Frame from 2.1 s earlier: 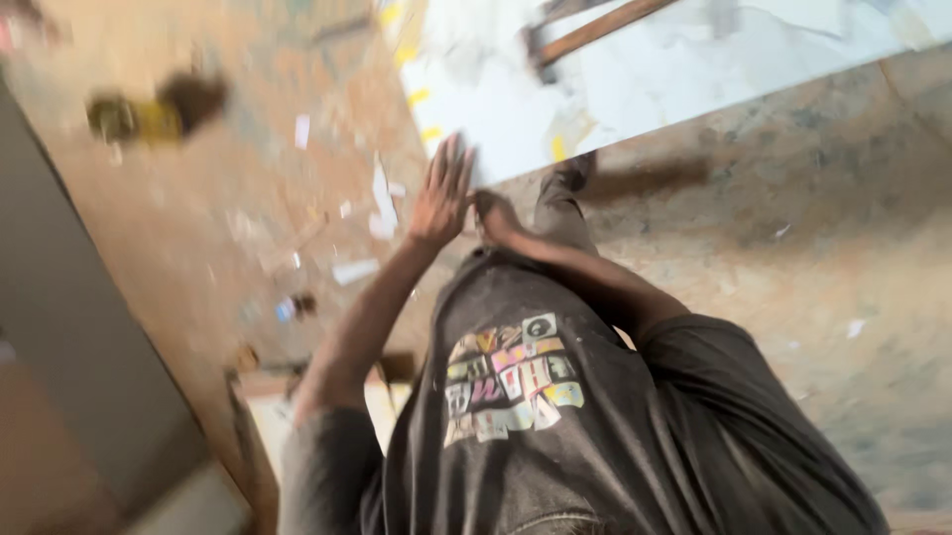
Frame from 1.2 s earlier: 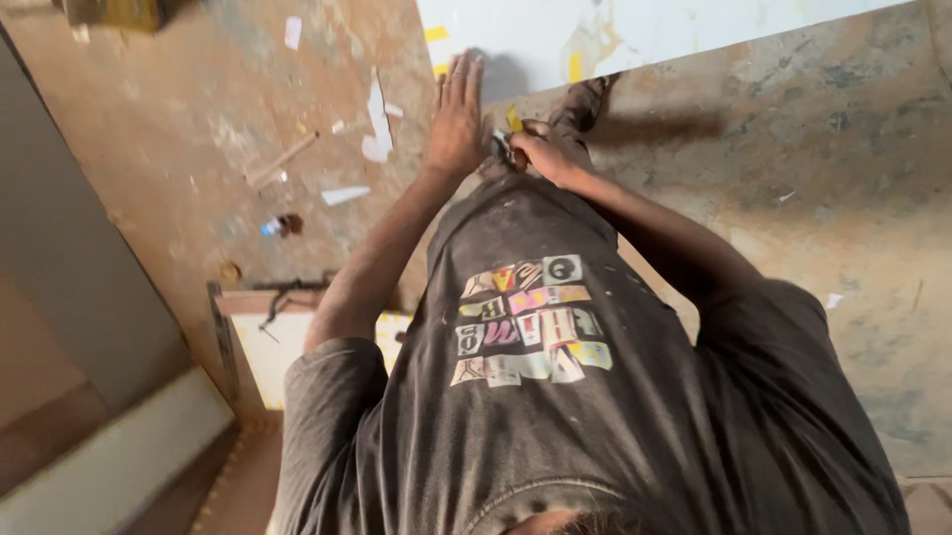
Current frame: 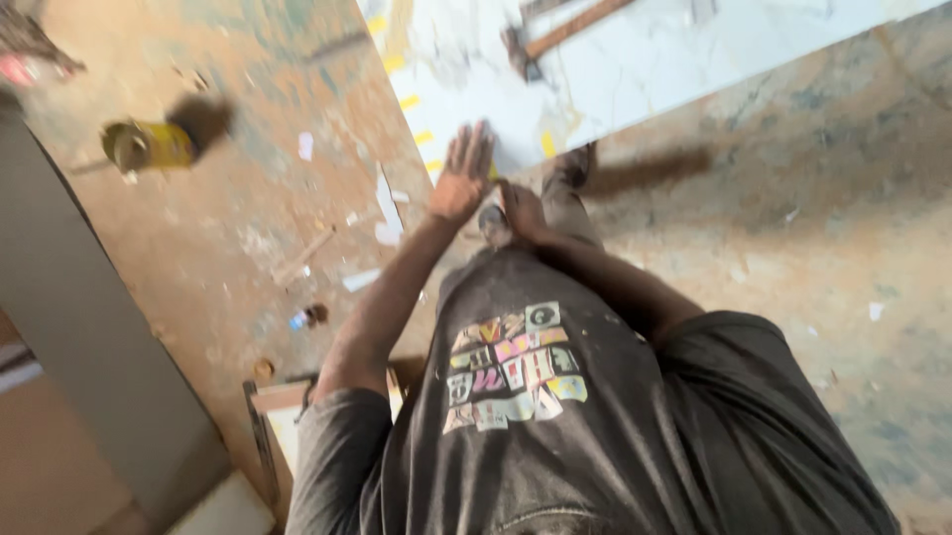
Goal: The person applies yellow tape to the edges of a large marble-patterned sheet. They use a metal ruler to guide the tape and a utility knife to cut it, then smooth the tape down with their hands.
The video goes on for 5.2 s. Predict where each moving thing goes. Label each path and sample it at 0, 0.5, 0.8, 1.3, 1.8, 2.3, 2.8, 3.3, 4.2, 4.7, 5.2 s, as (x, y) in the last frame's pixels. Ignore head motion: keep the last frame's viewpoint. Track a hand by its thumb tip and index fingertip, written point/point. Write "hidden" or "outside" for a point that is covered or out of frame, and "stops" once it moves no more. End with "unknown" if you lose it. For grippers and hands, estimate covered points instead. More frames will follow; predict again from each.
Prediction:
yellow tape roll: (503, 193) (510, 217) (525, 208) (525, 205) (530, 185) (529, 185) (535, 186) (687, 207) (881, 95) (870, 53) (800, 78)
left hand: (497, 179)/(488, 135) (488, 151)/(502, 122) (503, 187)/(491, 146) (527, 153)/(507, 144) (522, 151)/(508, 145) (519, 156)/(505, 110) (524, 137)/(527, 110) (566, 160)/(578, 118) (890, 103)/(877, 73) (893, 5)/outside (873, 35)/outside
right hand: (502, 180)/(501, 195) (498, 215)/(508, 198) (519, 219)/(522, 220) (524, 204)/(523, 223) (531, 182)/(527, 203) (531, 179)/(532, 195) (534, 160)/(531, 176) (705, 189)/(687, 206) (877, 116)/(867, 105) (882, 40)/(858, 75) (809, 68)/(800, 70)

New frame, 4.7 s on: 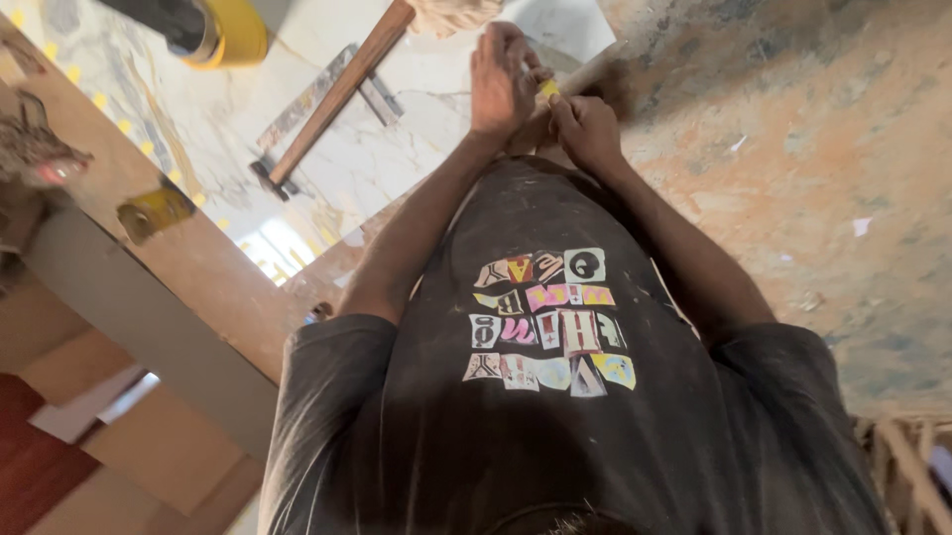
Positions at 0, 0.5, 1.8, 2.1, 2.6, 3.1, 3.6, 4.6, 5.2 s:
yellow tape roll: (553, 107) (549, 106) (546, 137) (520, 158) (532, 108) (542, 115) (556, 144) (497, 140) (517, 133)
left hand: (543, 68)/(527, 56) (553, 87)/(541, 20) (527, 143)/(516, 108) (510, 123)/(499, 117) (510, 60)/(487, 48) (527, 71)/(514, 31) (444, 154)/(454, 106) (466, 117)/(450, 112) (480, 131)/(449, 78)
right hand: (553, 97)/(555, 125) (550, 97)/(551, 94) (545, 148)/(551, 126) (517, 154)/(523, 166) (531, 104)/(537, 128) (534, 105)/(536, 117) (555, 135)/(562, 142) (500, 131)/(506, 152) (504, 120)/(516, 132)

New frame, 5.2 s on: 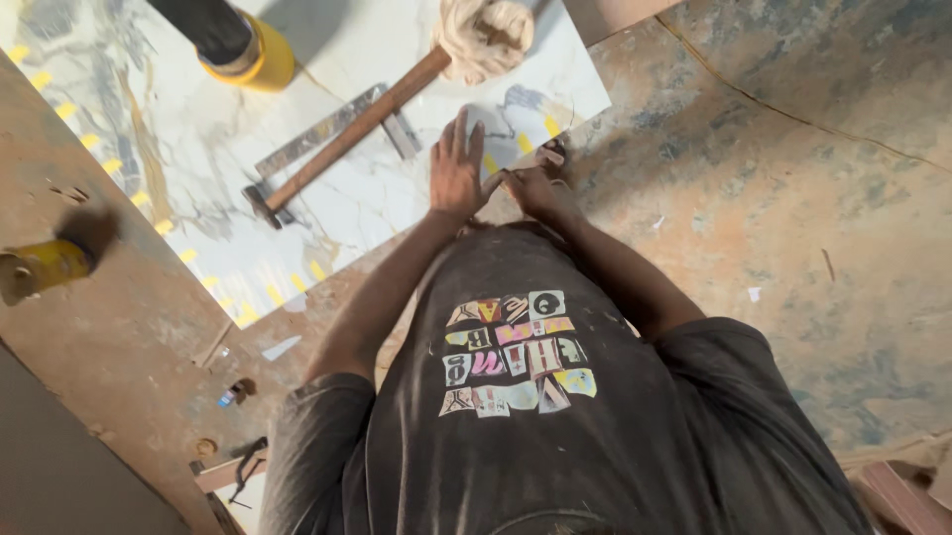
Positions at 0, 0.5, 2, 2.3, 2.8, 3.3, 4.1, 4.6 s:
yellow tape roll: (510, 186) (525, 180) (476, 209) (484, 201) (478, 224) (444, 239) (461, 222) (479, 232)
left hand: (496, 171)/(475, 122) (510, 151)/(501, 115) (471, 198)/(460, 149) (460, 164)/(458, 135) (462, 223)/(442, 186) (426, 211)/(417, 204) (443, 206)/(429, 170) (454, 183)/(452, 163)
right hand: (501, 173)/(507, 186) (518, 189)/(517, 176) (476, 203)/(480, 211) (476, 193)/(480, 196) (470, 231)/(476, 227) (439, 230)/(445, 249) (450, 205)/(460, 220) (460, 211)/(465, 202)

